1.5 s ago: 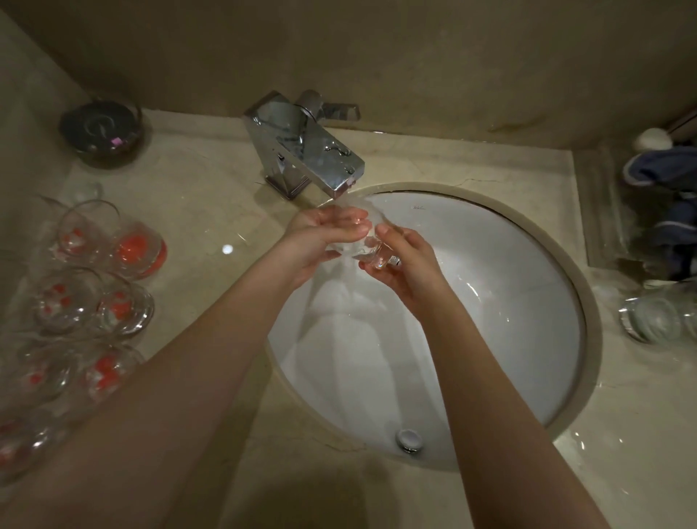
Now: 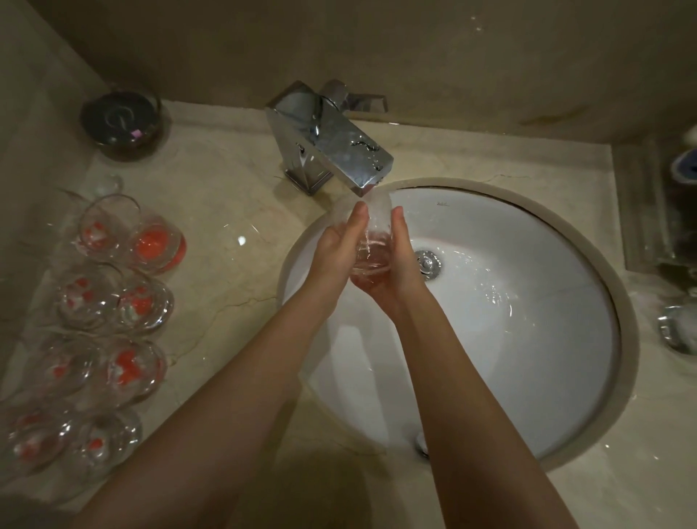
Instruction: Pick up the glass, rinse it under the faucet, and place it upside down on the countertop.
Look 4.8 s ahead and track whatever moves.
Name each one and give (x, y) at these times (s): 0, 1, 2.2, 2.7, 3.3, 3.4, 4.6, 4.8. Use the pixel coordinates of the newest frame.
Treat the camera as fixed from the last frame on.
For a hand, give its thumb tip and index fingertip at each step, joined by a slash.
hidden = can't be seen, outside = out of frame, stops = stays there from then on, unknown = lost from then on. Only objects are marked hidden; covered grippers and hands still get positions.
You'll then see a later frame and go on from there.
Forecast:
clear drinking glass: (368, 235) (367, 239) (364, 261) (390, 329) (467, 386) (514, 420) outside outside
left hand: (367, 204)/(374, 226) (382, 240)/(360, 224) (379, 250)/(369, 245) (396, 278)/(397, 313) (475, 364)/(455, 337) (513, 402)/(493, 334) outside outside
right hand: (390, 208)/(346, 230) (392, 212)/(384, 229) (397, 182)/(400, 173) (389, 279)/(395, 315) (474, 352)/(467, 336) (506, 382)/(514, 347) outside outside

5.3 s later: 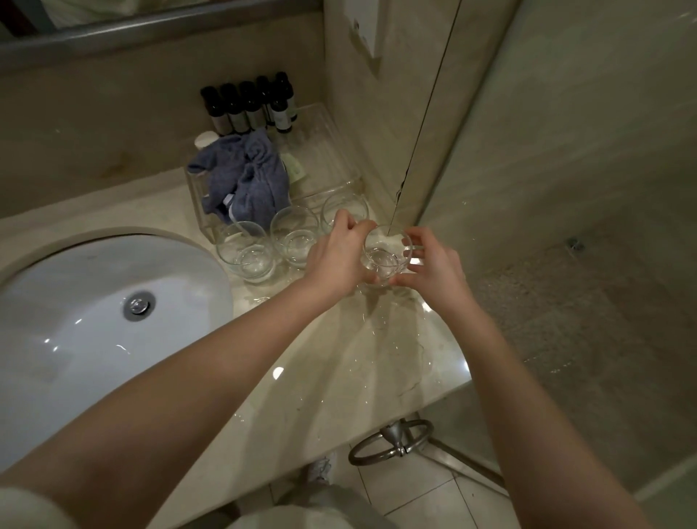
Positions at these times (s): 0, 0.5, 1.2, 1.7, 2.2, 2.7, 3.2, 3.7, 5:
clear drinking glass: (386, 253) (383, 253) (359, 257) hidden hidden hidden hidden hidden hidden
left hand: (378, 278)/(373, 221) (376, 277)/(370, 222) (206, 316)/(203, 264) outside outside outside outside outside outside
right hand: (386, 287)/(401, 235) (382, 283)/(401, 240) (254, 297)/(241, 245) outside outside outside outside outside outside

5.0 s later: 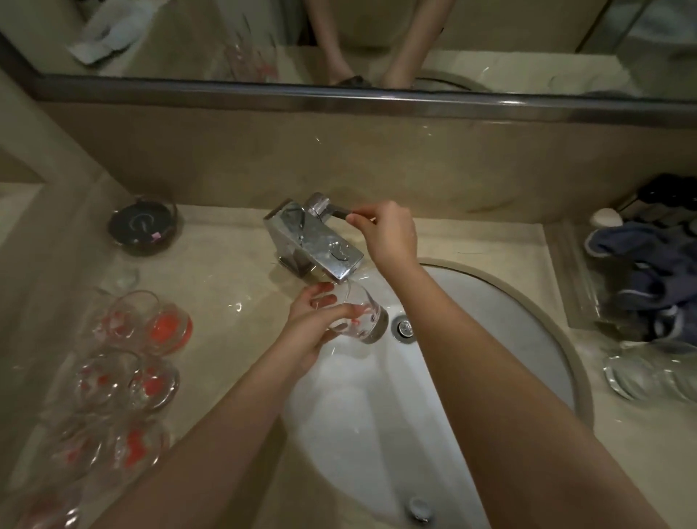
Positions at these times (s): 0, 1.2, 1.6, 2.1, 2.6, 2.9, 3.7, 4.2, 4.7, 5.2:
clear drinking glass: (356, 312) (368, 313) (364, 295) (367, 305) (356, 306) (353, 308) (359, 304) (357, 305) (362, 299) (348, 317)
left hand: (362, 311)/(338, 283) (365, 296)/(374, 302) (362, 298)/(370, 292) (369, 307)/(373, 300) (361, 295)/(363, 290) (361, 299)/(367, 293) (361, 294)/(364, 287) (357, 289)/(363, 287) (355, 289)/(358, 286) (361, 288)/(354, 292)
right hand: (350, 214)/(348, 214) (367, 319)/(364, 291) (383, 269)/(358, 314) (374, 275)/(354, 303) (359, 299)/(355, 291) (363, 295)/(356, 292) (363, 283)/(349, 298) (358, 294)/(355, 291) (359, 306)/(362, 283) (361, 295)/(355, 311)

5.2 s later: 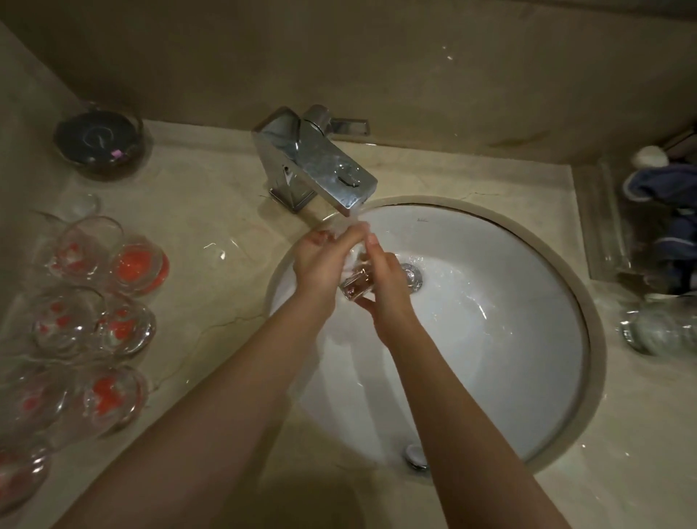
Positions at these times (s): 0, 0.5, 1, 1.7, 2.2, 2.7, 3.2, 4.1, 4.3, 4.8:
left hand: (367, 228)/(358, 232) (365, 209)/(338, 216) (356, 227)/(339, 223) (356, 225)/(353, 226) (352, 220)/(350, 227) (357, 226)/(351, 225) (358, 230)/(341, 220) (351, 242)/(344, 242) (359, 257)/(337, 240) (358, 258)/(338, 237)
right hand: (366, 235)/(357, 254) (378, 220)/(345, 244) (363, 215)/(339, 245) (377, 229)/(334, 253) (360, 214)/(339, 251) (359, 216)/(334, 249) (361, 228)/(334, 256) (368, 238)/(346, 260) (383, 207)/(386, 207) (340, 142)/(362, 123)

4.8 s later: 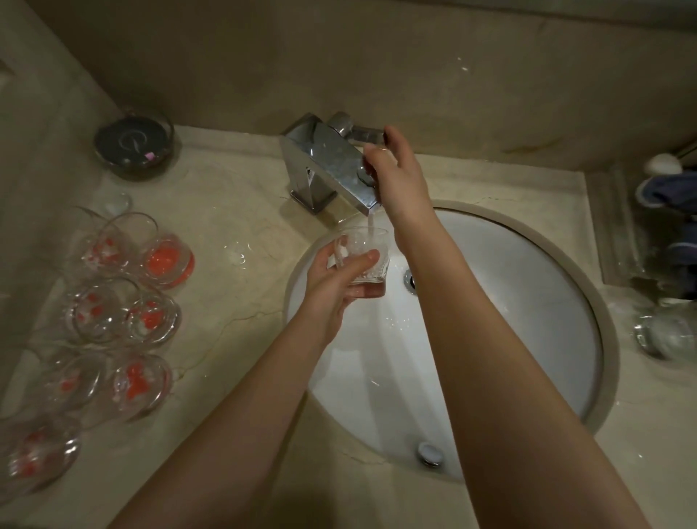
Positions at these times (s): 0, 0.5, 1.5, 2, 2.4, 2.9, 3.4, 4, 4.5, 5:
clear drinking glass: (363, 262) (368, 277) outside outside outside outside outside hidden hidden hidden
left hand: (375, 257)/(355, 238) (378, 247)/(369, 255) outside/(689, 366) outside outside outside outside (132, 430)/(134, 339) (76, 439)/(81, 343) (111, 396)/(91, 336)
right hand: (362, 146)/(381, 129) (380, 238)/(390, 233) outside outside outside outside outside (263, 384)/(221, 319) (135, 422)/(94, 339) (118, 418)/(126, 336)

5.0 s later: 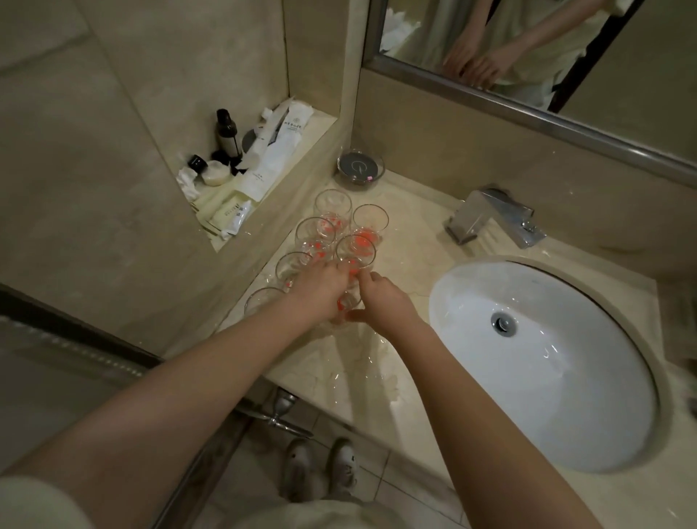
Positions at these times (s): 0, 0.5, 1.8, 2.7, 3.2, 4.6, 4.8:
clear glass with red residue: (344, 299) (423, 301) (501, 278) (506, 268) (503, 272) (518, 274) (521, 274)
left hand: (346, 300)/(343, 263) (428, 330)/(424, 273) (524, 291)/(499, 257) (522, 276)/(501, 246) (523, 267)/(502, 249) (526, 272)/(546, 264) (525, 274)/(540, 269)
right hand: (342, 315)/(357, 271) (428, 323)/(436, 282) (526, 208)/(522, 204) (534, 223)/(513, 229) (522, 261)/(496, 278) (523, 290)/(525, 265) (539, 261)/(511, 285)

